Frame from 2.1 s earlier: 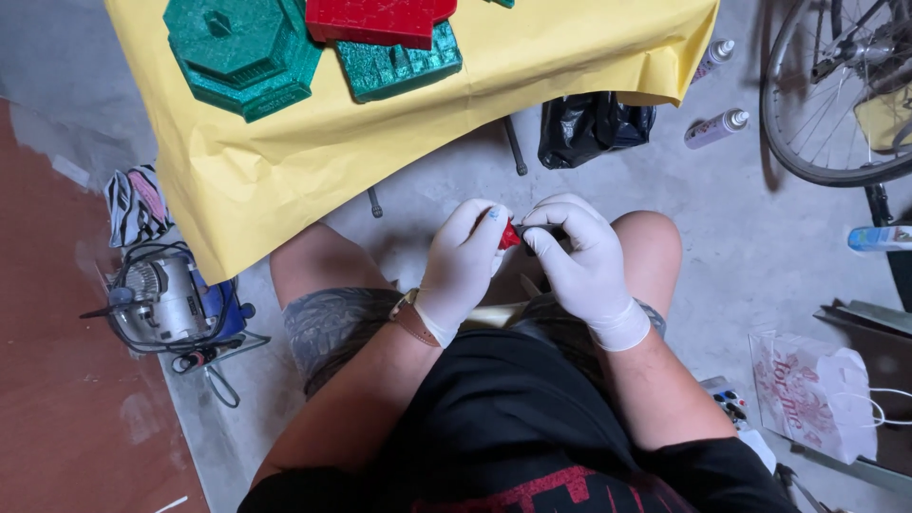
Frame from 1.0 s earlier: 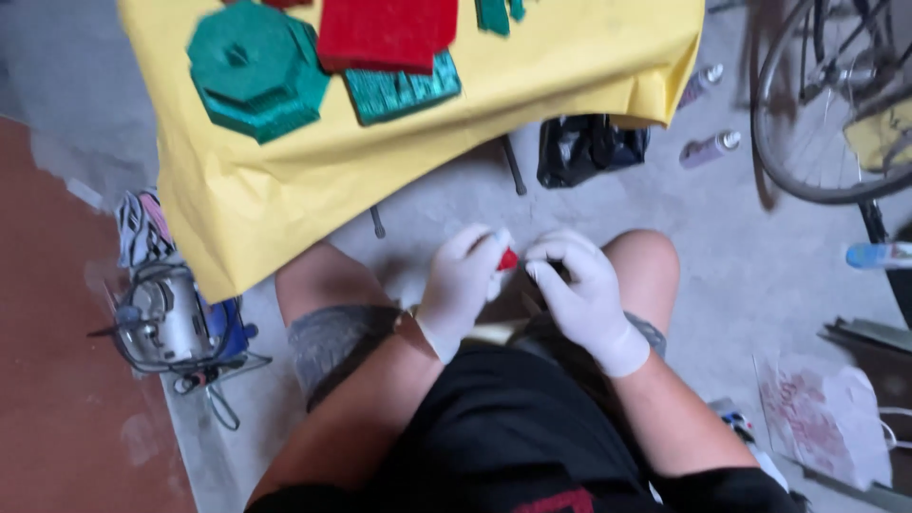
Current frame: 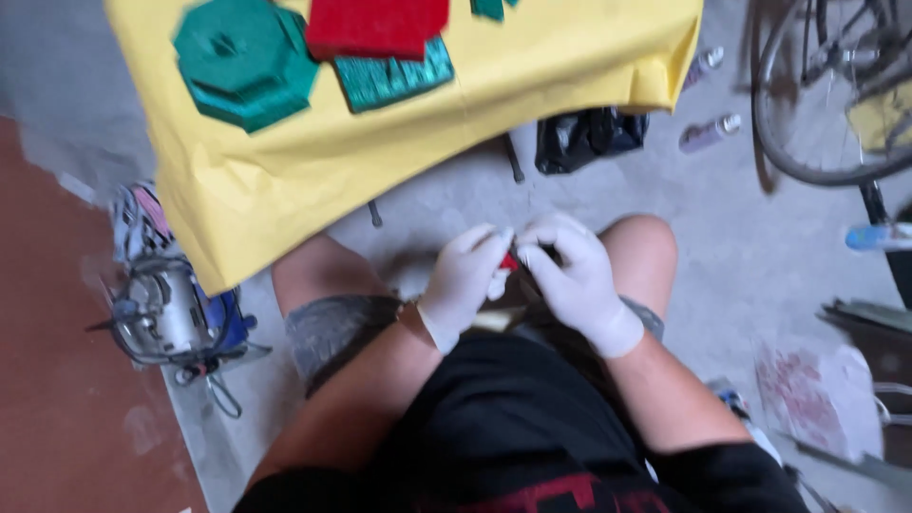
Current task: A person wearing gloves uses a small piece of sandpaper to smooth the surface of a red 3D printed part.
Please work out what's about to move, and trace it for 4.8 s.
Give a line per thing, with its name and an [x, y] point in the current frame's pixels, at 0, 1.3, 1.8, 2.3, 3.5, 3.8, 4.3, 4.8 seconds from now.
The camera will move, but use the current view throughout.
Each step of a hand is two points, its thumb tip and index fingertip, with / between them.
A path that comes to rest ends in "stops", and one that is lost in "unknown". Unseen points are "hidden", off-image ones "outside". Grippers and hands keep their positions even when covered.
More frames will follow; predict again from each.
small red 3D printed part: [507, 261] [503, 244] [512, 244] [511, 242] [506, 236] [508, 241] [511, 237] [513, 236]
small dark folded sandpaper: [539, 255] [549, 258] [552, 261] [552, 257] [567, 243] [550, 238] [560, 222] [553, 230]
left hand: [508, 232]/[509, 253] [499, 232]/[516, 226] [500, 229]/[519, 229] [500, 226]/[521, 228] [497, 219]/[517, 218] [498, 220]/[520, 223] [502, 214]/[522, 220] [512, 231]/[521, 219]
right hand: [515, 247]/[517, 243] [531, 249]/[538, 242] [533, 249]/[539, 245] [535, 244]/[541, 240] [554, 228]/[561, 227] [531, 225]/[536, 222] [559, 211]/[562, 202] [545, 217]/[549, 210]

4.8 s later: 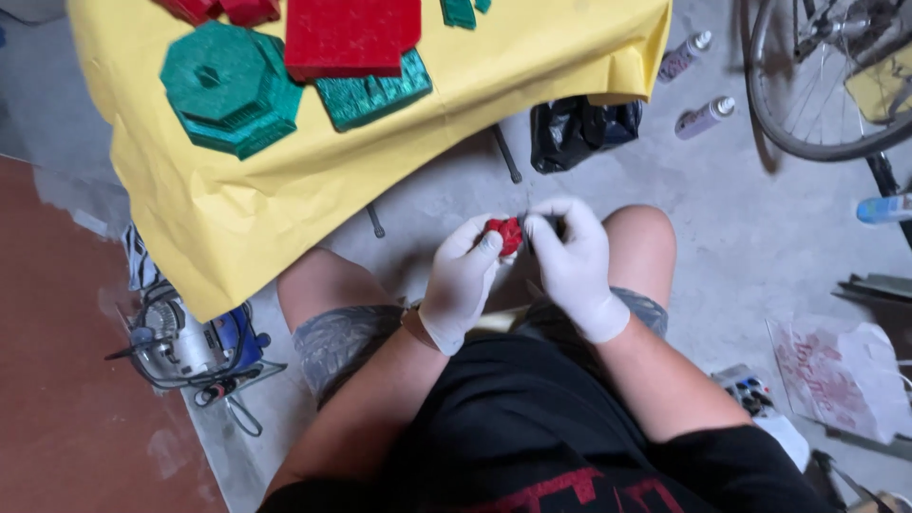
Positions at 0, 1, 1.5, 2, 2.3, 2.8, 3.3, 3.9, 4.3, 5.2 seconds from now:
small dark folded sandpaper: [540, 227] [539, 223] [572, 199] [543, 233] stops
left hand: [501, 231]/[509, 218] [497, 228]/[504, 213] [510, 239]/[519, 225] [504, 242]/[514, 232] [498, 235]/[510, 224] [496, 228]/[514, 218] [501, 229]/[518, 222] [522, 242]/[515, 213] [518, 237]/[514, 219] [514, 228]/[510, 211]
right hand: [531, 215]/[534, 207] [530, 216]/[532, 204] [565, 186]/[566, 180] [533, 222]/[539, 211] [533, 228]/[536, 219] [534, 229]/[536, 221] [533, 223]/[535, 215] [544, 217]/[544, 212] [540, 223]/[540, 215] [536, 226]/[537, 223]

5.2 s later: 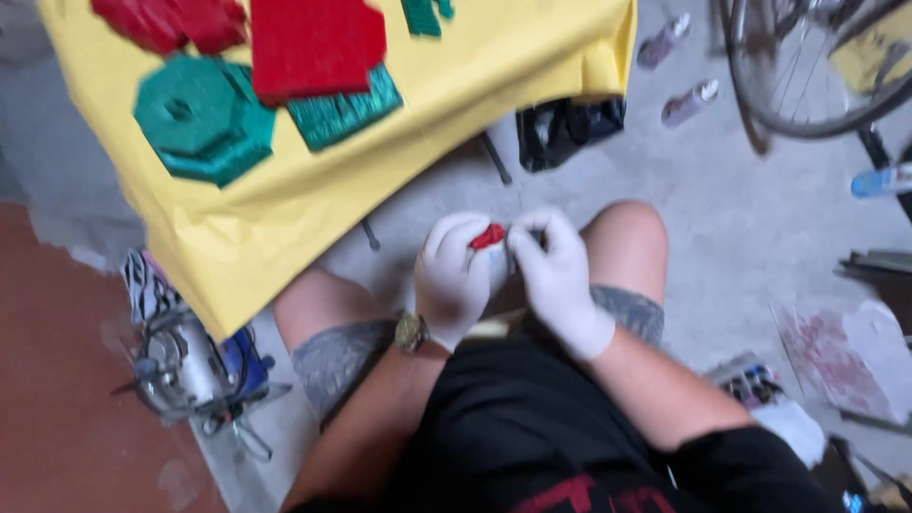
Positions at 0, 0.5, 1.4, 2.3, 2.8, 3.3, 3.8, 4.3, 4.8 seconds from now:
small red 3D printed part: [487, 237] [486, 239] [490, 234] [497, 257] [483, 248] stops
small dark folded sandpaper: [523, 242] [518, 230] [520, 235] [527, 239] [557, 240] [544, 252] [527, 234] [522, 235] [518, 217]
left hand: [491, 239]/[486, 223] [492, 245]/[481, 221] [495, 239]/[482, 221] [505, 257]/[500, 233] [492, 255]/[489, 223] [480, 252]/[495, 234] [487, 249]/[492, 245] [490, 256]/[495, 247] [502, 258]/[481, 235]
right hand: [514, 235]/[515, 232] [510, 219]/[510, 216] [515, 220]/[515, 220] [516, 236]/[520, 228] [542, 238]/[547, 229] [529, 249]/[532, 238] [524, 242]/[538, 243] [528, 251]/[529, 237] [533, 228]/[524, 216]

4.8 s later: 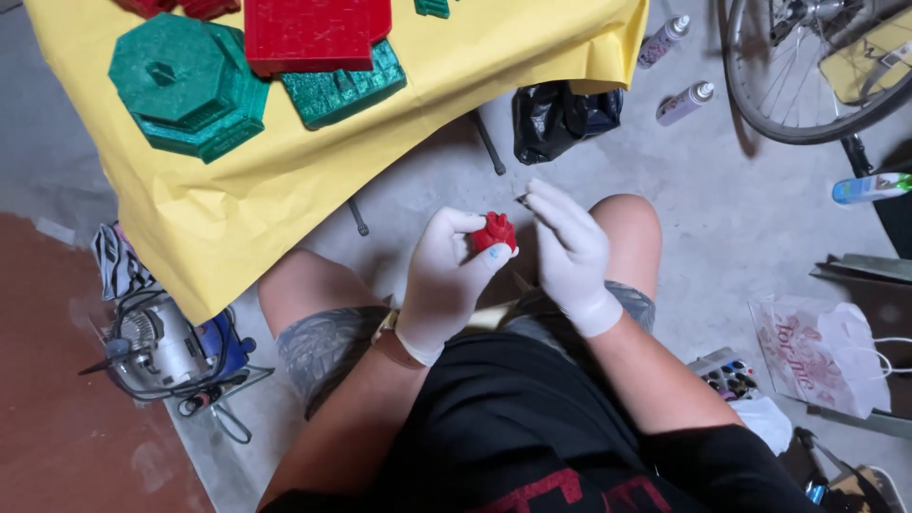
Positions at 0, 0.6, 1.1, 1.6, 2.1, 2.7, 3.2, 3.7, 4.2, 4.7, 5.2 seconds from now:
small red 3D printed part: [493, 234] [493, 237] [494, 237] [501, 240] [494, 241] [499, 252] [508, 254] [513, 254] [501, 243] [496, 243] [504, 253]
small dark folded sandpaper: [524, 202] [531, 208] [529, 202] [527, 209] [527, 239] [546, 247] [547, 235] [557, 241] [573, 240] [551, 256] [556, 253]
left hand: [506, 244]/[485, 220] [502, 248]/[479, 223] [503, 248]/[481, 222] [510, 253]/[490, 227] [505, 249]/[496, 218] [514, 258]/[499, 235] [516, 257]/[509, 238] [524, 261]/[511, 237] [513, 248]/[500, 223] [508, 244]/[496, 221] [518, 259]/[507, 230]
right hand: [540, 214]/[531, 201] [551, 223]/[535, 209] [548, 215]/[533, 203] [549, 213]/[529, 204] [533, 231]/[526, 220] [522, 233]/[531, 225] [532, 214]/[539, 211] [539, 218]/[546, 222] [549, 219]/[556, 223] [525, 241]/[528, 240] [530, 234]/[536, 235]

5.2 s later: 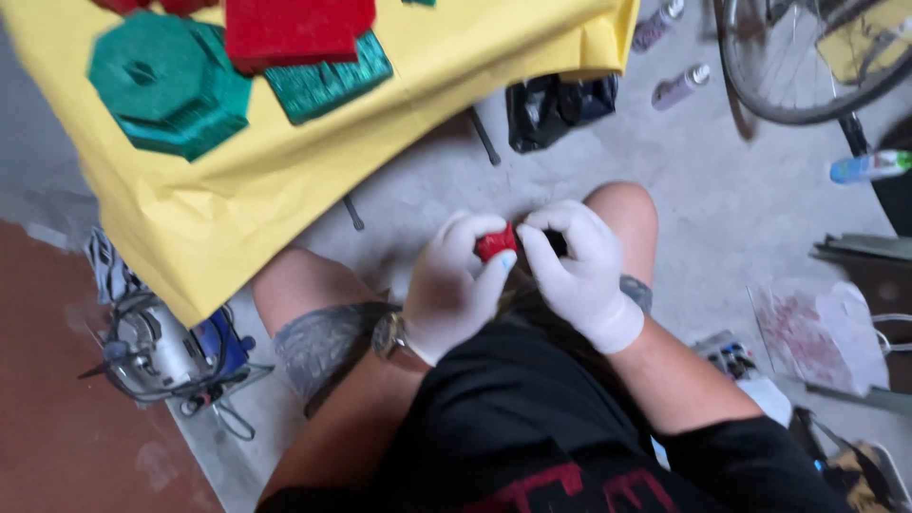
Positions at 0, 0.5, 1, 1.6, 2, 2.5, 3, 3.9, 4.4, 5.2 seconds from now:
small dark folded sandpaper: [549, 242] [548, 246] [576, 236] [544, 246] [543, 239] [543, 234] [536, 231] [522, 246] [520, 240] [518, 253]
left hand: [512, 249]/[499, 220] [503, 244]/[499, 215] [485, 244]/[487, 206] [498, 255]/[499, 219] [498, 258]/[501, 225] [498, 259]/[500, 223] [494, 258]/[496, 226] [489, 247]/[488, 214] [488, 245]/[487, 210] [477, 242]/[480, 216]
right hand: [523, 224]/[528, 224] [518, 236]/[525, 233] [567, 236]/[579, 206] [534, 264]/[530, 263] [534, 258]/[526, 250] [531, 243]/[528, 243] [529, 245]/[526, 241] [526, 269]/[513, 258] [534, 248]/[512, 234] [523, 259]/[511, 244]

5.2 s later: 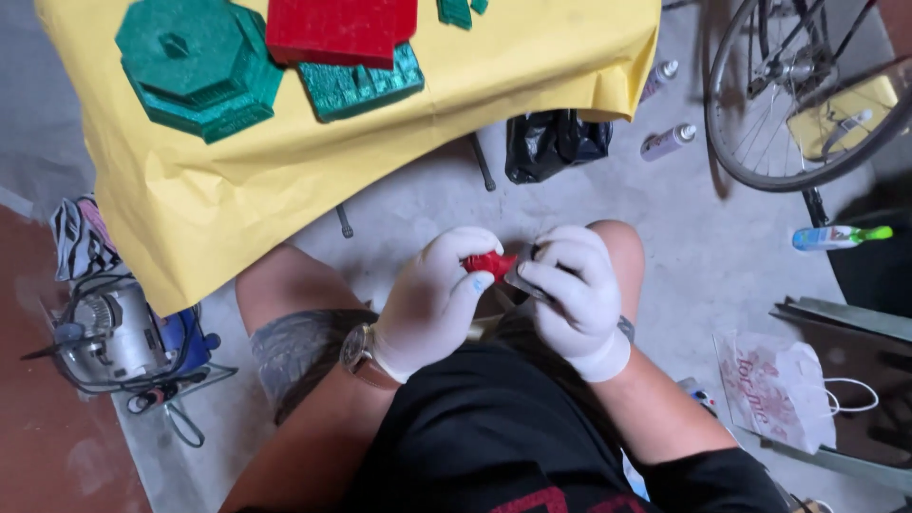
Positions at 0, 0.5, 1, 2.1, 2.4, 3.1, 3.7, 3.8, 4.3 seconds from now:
small red 3D printed part: [489, 264] [491, 267] [506, 273] [505, 272] [498, 273] [483, 246] [483, 248] [482, 251] [470, 250]
small dark folded sandpaper: [526, 278] [522, 272] [553, 255] [546, 270] [540, 270] [524, 254] [537, 265] [539, 267] [529, 270]
left hand: [485, 263]/[491, 237] [492, 268]/[493, 247] [496, 278]/[514, 266] [491, 276]/[509, 267] [479, 275]/[494, 262] [489, 260]/[483, 212] [489, 265]/[479, 213] [493, 267]/[480, 213] [477, 269]/[471, 215]
right hand: [531, 284]/[519, 268] [528, 275]/[522, 269] [550, 255]/[565, 265] [519, 264]/[518, 259] [510, 277]/[516, 255] [525, 238]/[520, 237] [507, 255]/[511, 241] [506, 254]/[512, 248] [504, 259]/[510, 249]

